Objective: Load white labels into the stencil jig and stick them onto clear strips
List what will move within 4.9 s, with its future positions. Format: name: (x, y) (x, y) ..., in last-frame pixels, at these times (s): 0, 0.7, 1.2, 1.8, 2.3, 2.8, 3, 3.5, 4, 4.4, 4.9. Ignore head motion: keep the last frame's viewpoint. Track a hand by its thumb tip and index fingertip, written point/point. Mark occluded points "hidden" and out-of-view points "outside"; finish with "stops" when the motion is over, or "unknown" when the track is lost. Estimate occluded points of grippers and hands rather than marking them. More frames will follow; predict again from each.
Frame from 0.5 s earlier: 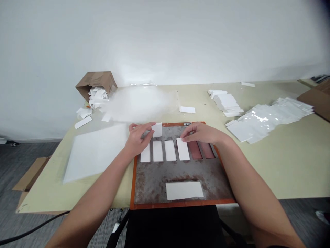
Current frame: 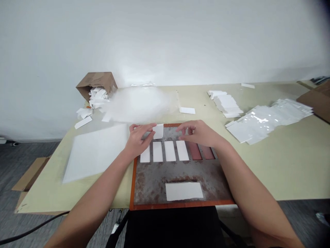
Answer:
white rectangular label: hidden (163, 135) (196, 144) (196, 148) stops
white rectangular label: hidden hidden hidden hidden hidden hidden hidden (172, 137) (209, 146) stops
left hand: (152, 131)/(155, 126) (155, 136)/(158, 129) (153, 133)/(157, 128) (152, 133)/(156, 128) (152, 133)/(157, 127) (155, 135)/(159, 130) (157, 138)/(161, 132) (156, 136)/(159, 130) (154, 135)/(157, 129) stops
right hand: (179, 138)/(177, 134) (170, 136)/(167, 133) (198, 136)/(195, 136) (196, 141)/(194, 141) (195, 140)/(193, 139) (183, 132)/(178, 128) (174, 138)/(164, 130) (179, 132)/(179, 131) (209, 139)/(207, 138) stops

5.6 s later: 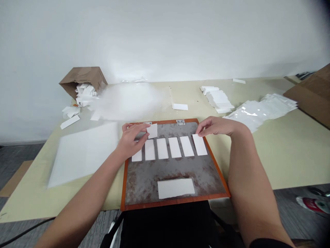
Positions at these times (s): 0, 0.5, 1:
right hand: (198, 137)/(198, 136) (195, 138)/(196, 136) (190, 140)/(196, 137)

